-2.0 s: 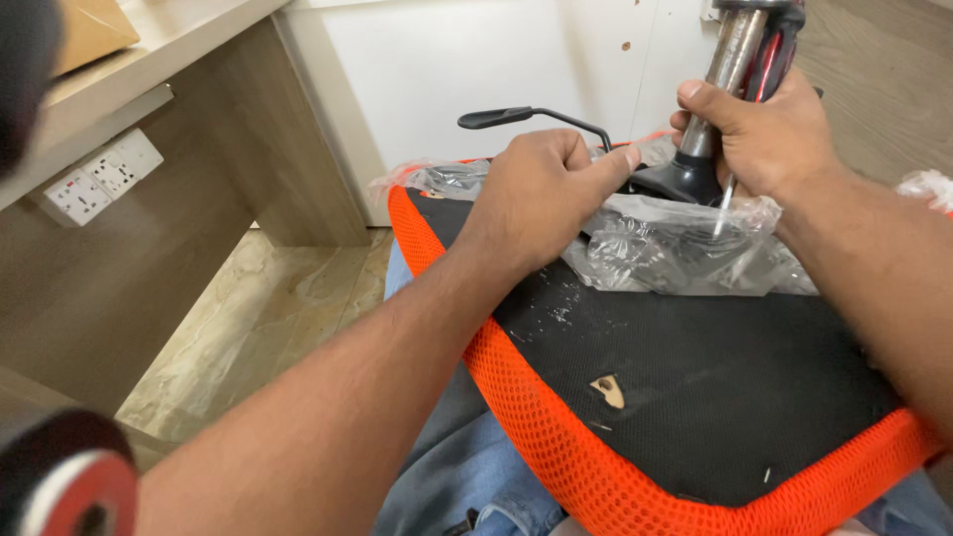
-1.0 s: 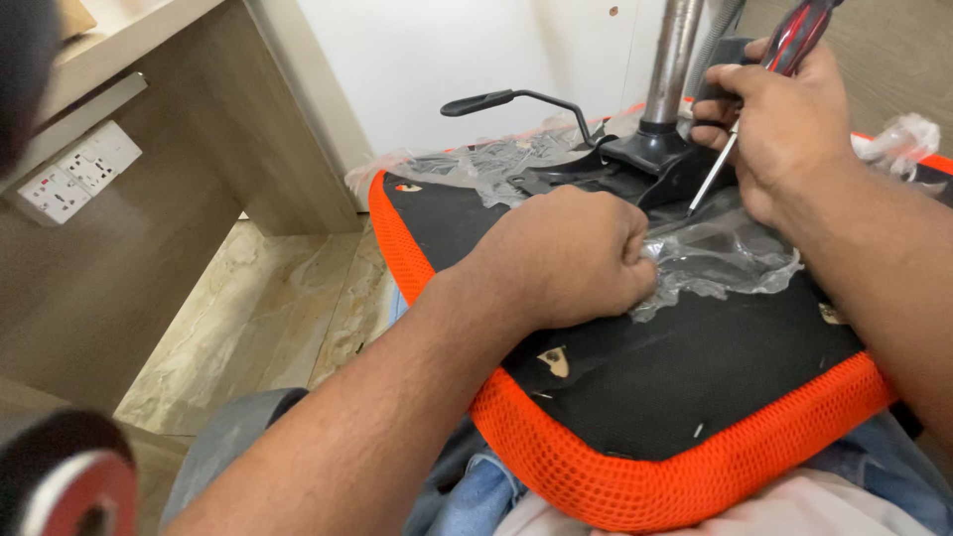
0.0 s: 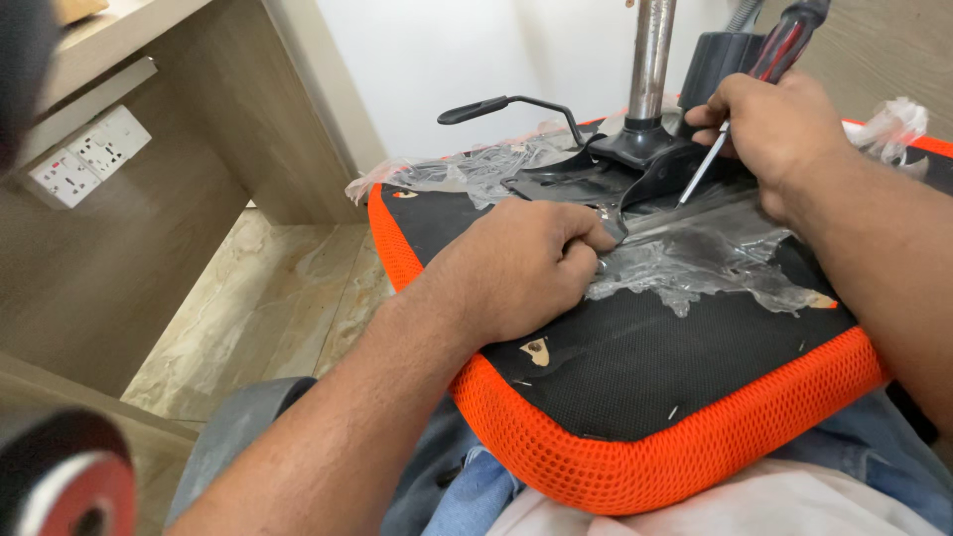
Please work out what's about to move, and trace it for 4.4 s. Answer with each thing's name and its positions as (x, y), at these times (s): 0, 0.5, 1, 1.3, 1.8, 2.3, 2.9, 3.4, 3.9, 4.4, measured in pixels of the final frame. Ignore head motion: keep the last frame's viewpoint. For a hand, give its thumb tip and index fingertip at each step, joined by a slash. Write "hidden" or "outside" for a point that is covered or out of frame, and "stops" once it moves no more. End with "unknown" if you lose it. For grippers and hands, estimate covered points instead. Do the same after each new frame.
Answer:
red and black screwdriver: (756, 86) (755, 97) (737, 91) (700, 78) (784, 63) (808, 87) (781, 74) (745, 81) (746, 87) (742, 104)
orange and black chair seat: (640, 283) (636, 283) (639, 279) (644, 277) (644, 281) (638, 280) (631, 264) (610, 257) (624, 260) (625, 271)
black chair mechanism with metal gas lift: (640, 149) (631, 154) (634, 153) (641, 153) (642, 155) (636, 154) (602, 152) (575, 158) (594, 143) (600, 152)
torn clear plastic wrap: (692, 261) (686, 256) (691, 241) (689, 246) (690, 245) (669, 206) (618, 207) (569, 245) (518, 210) (512, 212)
left hand: (577, 250)/(601, 246) (575, 253)/(582, 244) (571, 248)/(571, 243) (571, 252)/(574, 247) (571, 242)/(571, 248) (559, 245)/(563, 251) (466, 236)/(478, 244) (489, 182)/(497, 178) (616, 215)/(622, 178) (611, 228)/(626, 174)
right hand: (721, 101)/(714, 101) (722, 113)/(710, 140) (705, 102)/(698, 107) (671, 91)/(667, 94) (753, 64)/(742, 91) (773, 90)/(759, 118) (747, 75)/(729, 111) (709, 88)/(699, 119) (706, 98)/(693, 132) (713, 100)/(709, 136)

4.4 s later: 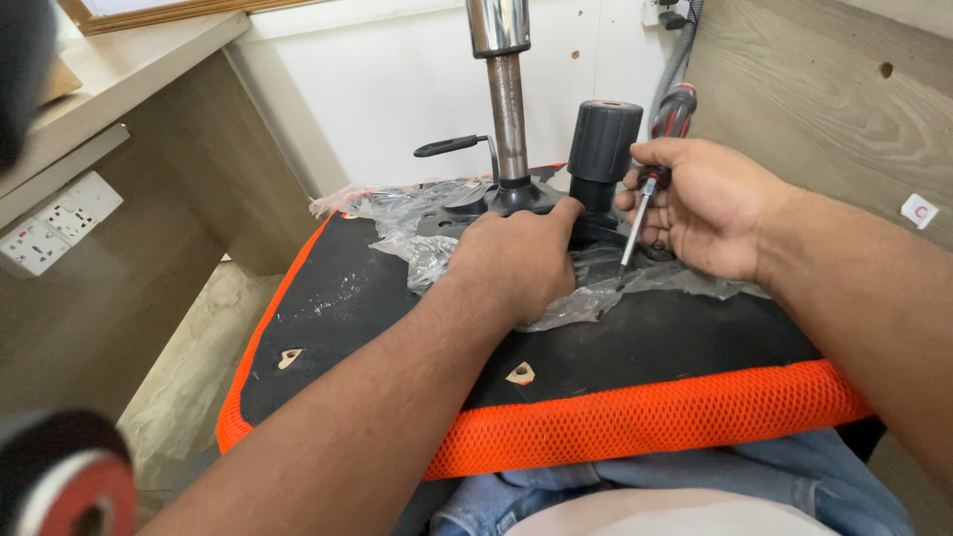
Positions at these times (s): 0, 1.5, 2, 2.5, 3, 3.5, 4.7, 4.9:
red and black screwdriver: (661, 149) (701, 104) (651, 114) (636, 116) (628, 128) (631, 129) (629, 120) (624, 121)
orange and black chair seat: (551, 305) (520, 309) stops
black chair mechanism with metal gas lift: (518, 199) (489, 218) stops
left hand: (553, 262)/(567, 211) (655, 263)/(635, 249) (638, 245)/(620, 247) (632, 253)/(611, 248) (618, 264)/(619, 251) (608, 268)/(604, 267) (611, 241)/(610, 241) (609, 242)/(611, 242)
right hand: (637, 145)/(635, 177) (676, 100)/(665, 128) (642, 118)/(608, 145) (635, 126)/(633, 115) (607, 142)/(612, 134) (637, 125)/(608, 134) stops

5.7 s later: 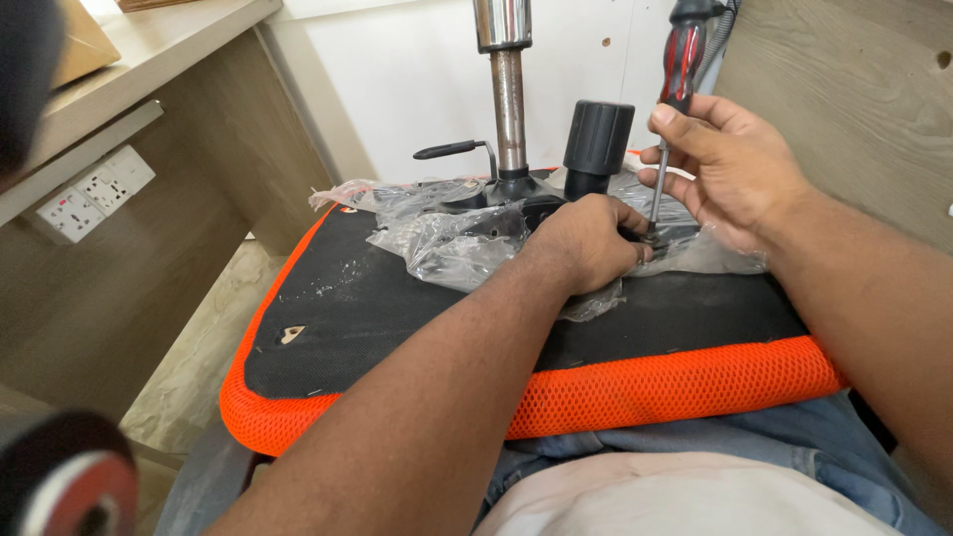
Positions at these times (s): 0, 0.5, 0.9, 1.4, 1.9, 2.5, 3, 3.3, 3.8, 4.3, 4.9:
left hand: (650, 262)/(641, 236) (638, 240)/(637, 246) stops
right hand: (662, 112)/(653, 108) (676, 107)/(650, 115) (673, 108)/(657, 112) (661, 114)/(653, 111) (664, 103)/(650, 117) (664, 109)/(655, 120) (689, 99)/(653, 113) (673, 102)/(648, 103) (676, 105)/(649, 113) (670, 109)/(651, 110) (682, 106)/(654, 115)

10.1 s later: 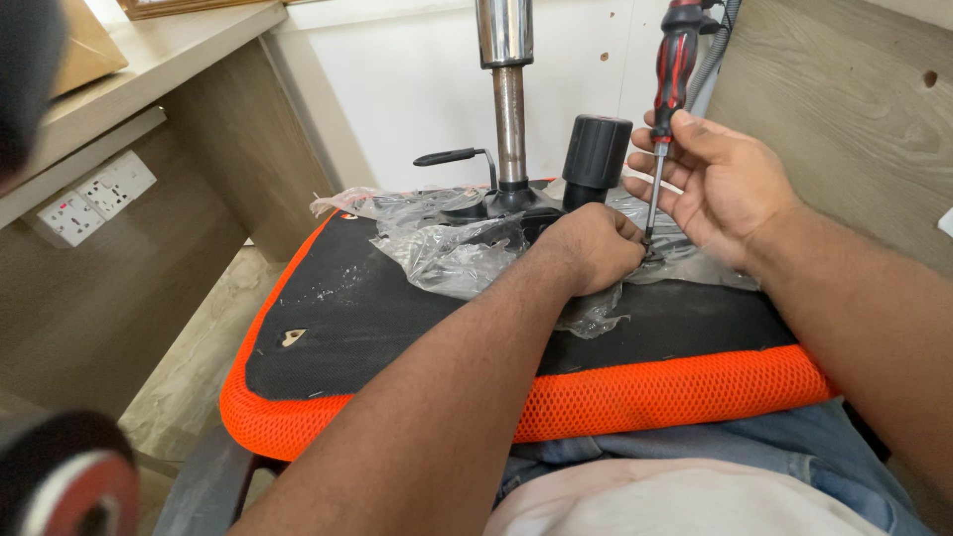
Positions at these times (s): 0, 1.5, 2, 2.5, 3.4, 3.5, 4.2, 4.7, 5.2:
red and black screwdriver: (667, 113) (675, 113) (646, 125) (670, 110) (653, 158) (668, 156) (661, 163) stops
left hand: (635, 256)/(636, 246) (634, 256)/(638, 250) (635, 256)/(642, 250) (636, 255)/(641, 248) (657, 250)/(645, 251) (655, 255)/(640, 255) (652, 269)/(638, 245) (645, 261)/(638, 243) (636, 261)/(634, 255)
right hand: (683, 116)/(652, 127) (664, 118)/(655, 128) (647, 157)/(651, 137) (670, 144)/(682, 116) (645, 183)/(647, 204) (637, 180)/(650, 198) (632, 187)/(649, 224) (634, 189)/(644, 233) (632, 191)/(647, 236)

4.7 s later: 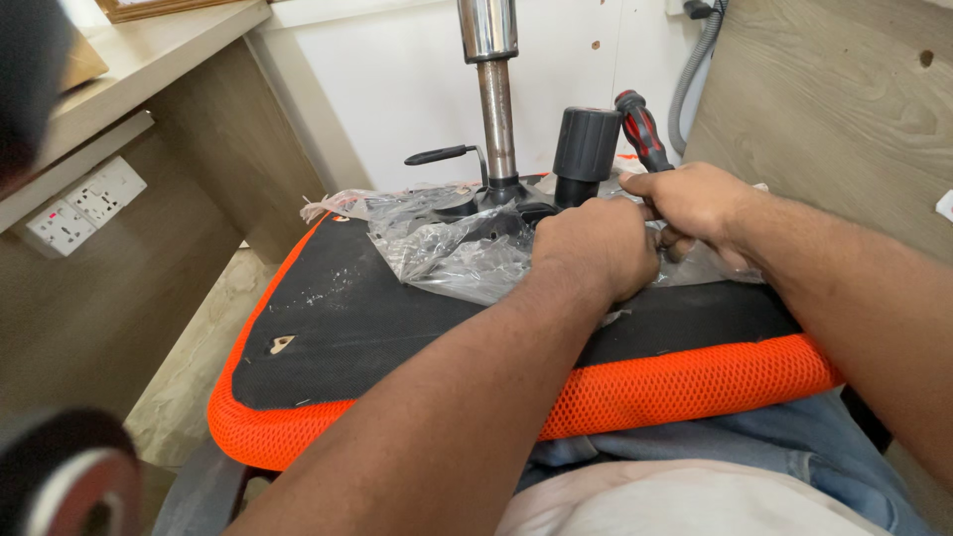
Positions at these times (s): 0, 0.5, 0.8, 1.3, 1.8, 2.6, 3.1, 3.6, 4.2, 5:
red and black screwdriver: (652, 155) (651, 155) (654, 154) (654, 154) (653, 155) (650, 161) (650, 157) (649, 158) (650, 157) (676, 151)
black chair mechanism with metal gas lift: (506, 203) (506, 203) (506, 203) (505, 202) (504, 203) (504, 193) (501, 190) (565, 206) (515, 201) (537, 194)
left hand: (639, 254)/(631, 235) (630, 254)/(628, 248) (632, 247)/(627, 233) (588, 183)/(584, 217) (575, 154)/(587, 222) (593, 168)/(596, 231) (581, 165)/(594, 211) (530, 157)/(529, 167) (465, 78)/(471, 142) (558, 153)/(515, 164)
right hand: (626, 180)/(637, 224) (624, 183)/(641, 227) (625, 182)/(644, 221) (629, 182)/(632, 213) (621, 185)/(631, 219) (615, 192)/(635, 225) (609, 205)/(631, 226) (604, 207)/(635, 229) (605, 206)/(636, 233) (624, 197)/(647, 217)

